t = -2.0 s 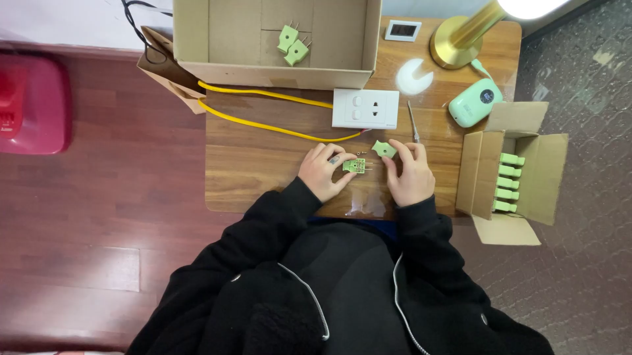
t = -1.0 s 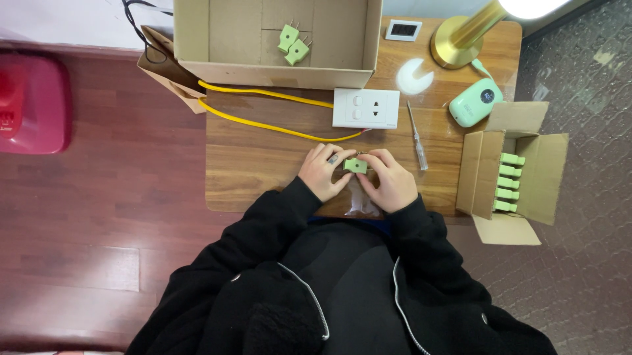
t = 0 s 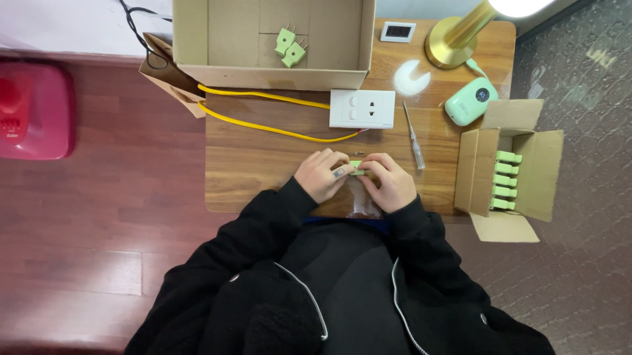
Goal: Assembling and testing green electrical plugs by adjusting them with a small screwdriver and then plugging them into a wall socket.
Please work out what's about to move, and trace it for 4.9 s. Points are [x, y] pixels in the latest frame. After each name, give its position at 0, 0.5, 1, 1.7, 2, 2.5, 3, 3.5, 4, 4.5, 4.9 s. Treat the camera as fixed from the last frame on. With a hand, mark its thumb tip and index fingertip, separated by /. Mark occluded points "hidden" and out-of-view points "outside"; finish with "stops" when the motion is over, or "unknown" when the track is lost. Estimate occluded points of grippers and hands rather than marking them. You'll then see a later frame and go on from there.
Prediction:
green plug body with prongs: [357, 169] [354, 168] [354, 167] [356, 165] [355, 165] [357, 166] [356, 166] [350, 144] stops
left hand: [350, 173]/[350, 170] [357, 154]/[350, 153] [354, 154]/[348, 152] [352, 173]/[350, 166] [351, 174]/[347, 167] [351, 174]/[348, 165] [346, 171]/[352, 166] [340, 150]/[346, 140] [343, 147]/[348, 140] [348, 148]/[350, 142] [347, 150]/[350, 144]
right hand: [360, 175]/[360, 169] [362, 173]/[363, 161] [360, 173]/[362, 160] [359, 172]/[361, 160] [359, 171]/[361, 159] [360, 172]/[361, 159] [367, 166]/[365, 156] [365, 155]/[364, 152] [362, 152]/[362, 153] [355, 144]/[355, 144] [355, 146]/[355, 146]

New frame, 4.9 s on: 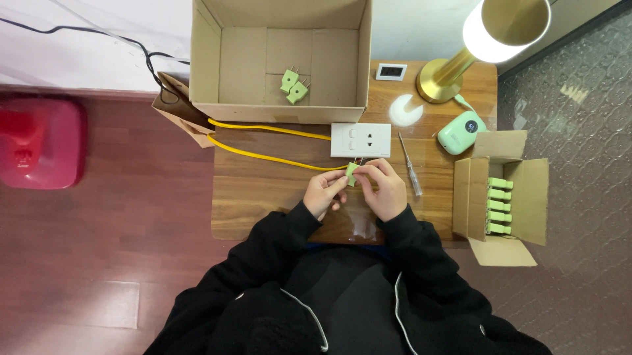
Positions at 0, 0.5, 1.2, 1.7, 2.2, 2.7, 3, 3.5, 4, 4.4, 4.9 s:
small clear-handled screwdriver: [409, 165] [410, 166] [396, 183] [383, 188] [381, 190] [381, 191] [378, 189] stops
right hand: [356, 173]/[355, 173] [410, 176]/[420, 173] [407, 192]/[408, 187] [396, 199]/[390, 193] [387, 196]/[384, 190] [385, 197]/[386, 195] [384, 192]/[384, 189] [386, 192]/[387, 189] [388, 195]/[387, 190] [390, 189]/[382, 176] [384, 191]/[387, 194]

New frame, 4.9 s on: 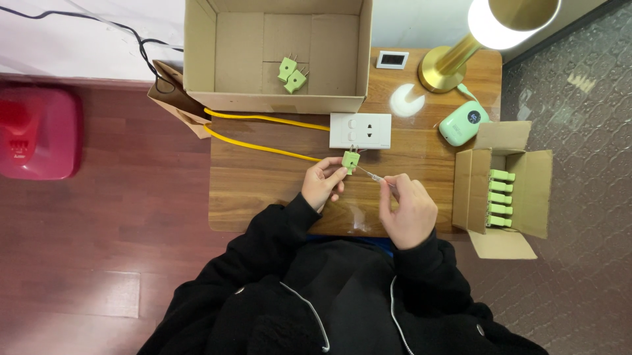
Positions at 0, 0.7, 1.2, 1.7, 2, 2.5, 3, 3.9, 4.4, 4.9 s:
green plug body with prongs: [351, 161] [350, 161] [350, 162] [350, 161] [349, 161] [351, 162] [348, 160] [324, 169] [387, 130] hidden
small clear-handled screwdriver: [376, 177] [378, 178] [374, 179] [377, 177] [377, 176] [379, 182] [416, 177] [372, 149] [313, 117] [313, 117]
left hand: [347, 168]/[348, 160] [347, 168]/[347, 160] [348, 170]/[347, 162] [346, 168]/[346, 160] [346, 168]/[345, 160] [348, 169]/[346, 159] [345, 168]/[345, 159] [327, 179]/[322, 160] [385, 134]/[383, 121] [412, 95]/[416, 96]
right hand: [383, 183]/[386, 186] [385, 185]/[386, 182] [382, 180]/[388, 193] [384, 185]/[385, 182] [381, 181]/[385, 182] [384, 182]/[392, 189] [420, 178]/[427, 179] [377, 156]/[382, 152] [365, 146]/[367, 136] [364, 147]/[368, 146]

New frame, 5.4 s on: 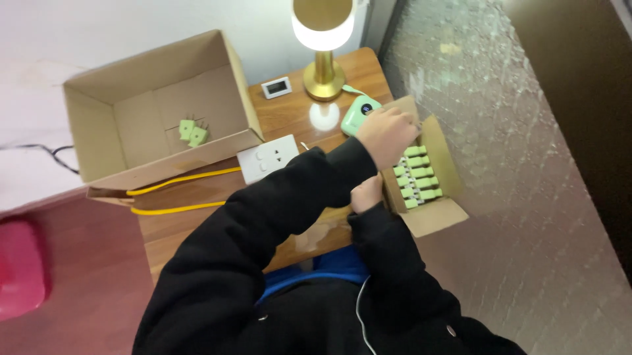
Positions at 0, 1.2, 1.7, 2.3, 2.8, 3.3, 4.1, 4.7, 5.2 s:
small clear-handled screwdriver: [305, 146] [305, 146] [305, 146] [373, 187] [362, 202] [335, 196] [332, 199] stops
green plug body with prongs: [187, 129] hidden [300, 116] [329, 207] stops
left hand: [405, 136]/[406, 138] [286, 99]/[283, 94] [307, 125]/[310, 99] [338, 215]/[339, 197] [336, 217]/[331, 202] [336, 217]/[331, 204] stops
right hand: [357, 185]/[361, 188] [402, 194]/[400, 190] [401, 196]/[399, 191] [379, 201]/[391, 200] [381, 202]/[389, 203] [343, 198]/[351, 195] [334, 209]/[342, 191] [332, 210]/[346, 202] [328, 213]/[340, 202]

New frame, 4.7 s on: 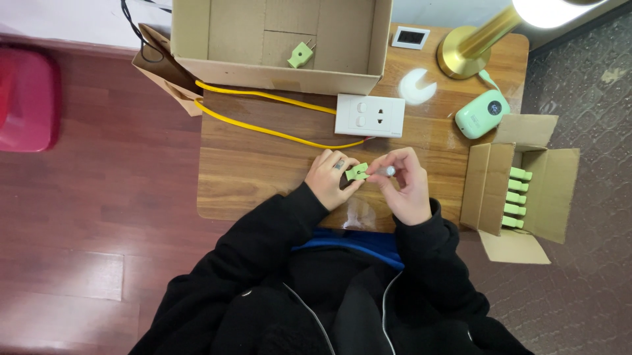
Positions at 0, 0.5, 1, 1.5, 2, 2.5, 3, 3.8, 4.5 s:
right hand: [366, 174]/[383, 165] [361, 177]/[377, 164] [363, 179]/[380, 157] [378, 171]/[373, 152] [388, 167]/[370, 152] [388, 167]/[373, 155] [383, 171]/[373, 164] [378, 176]/[378, 155] [370, 178]/[382, 158]

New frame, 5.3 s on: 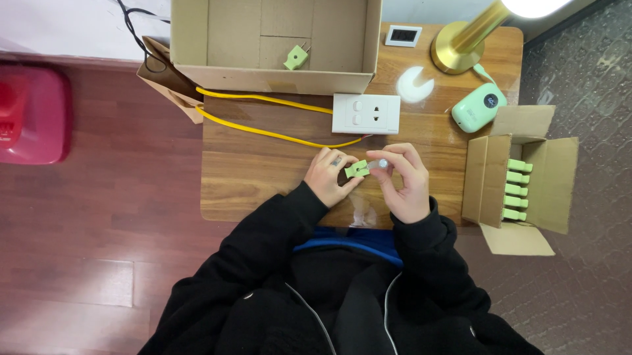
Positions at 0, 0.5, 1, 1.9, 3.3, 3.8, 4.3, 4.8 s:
small clear-handled screwdriver: [374, 166] [435, 153] [426, 144] stops
green plug cover: hidden hidden hidden [356, 182] [367, 158] [369, 160] [385, 152] [386, 153]
left hand: [360, 179]/[356, 163] [360, 179]/[356, 163] [361, 178]/[356, 162] [353, 191]/[353, 174] stops
right hand: [371, 166]/[369, 153] [436, 157]/[444, 153] [432, 162]/[438, 153] [367, 188]/[368, 168] [378, 158]/[376, 159] [374, 166]/[375, 168] [387, 164]/[388, 165] [372, 175]/[374, 177]

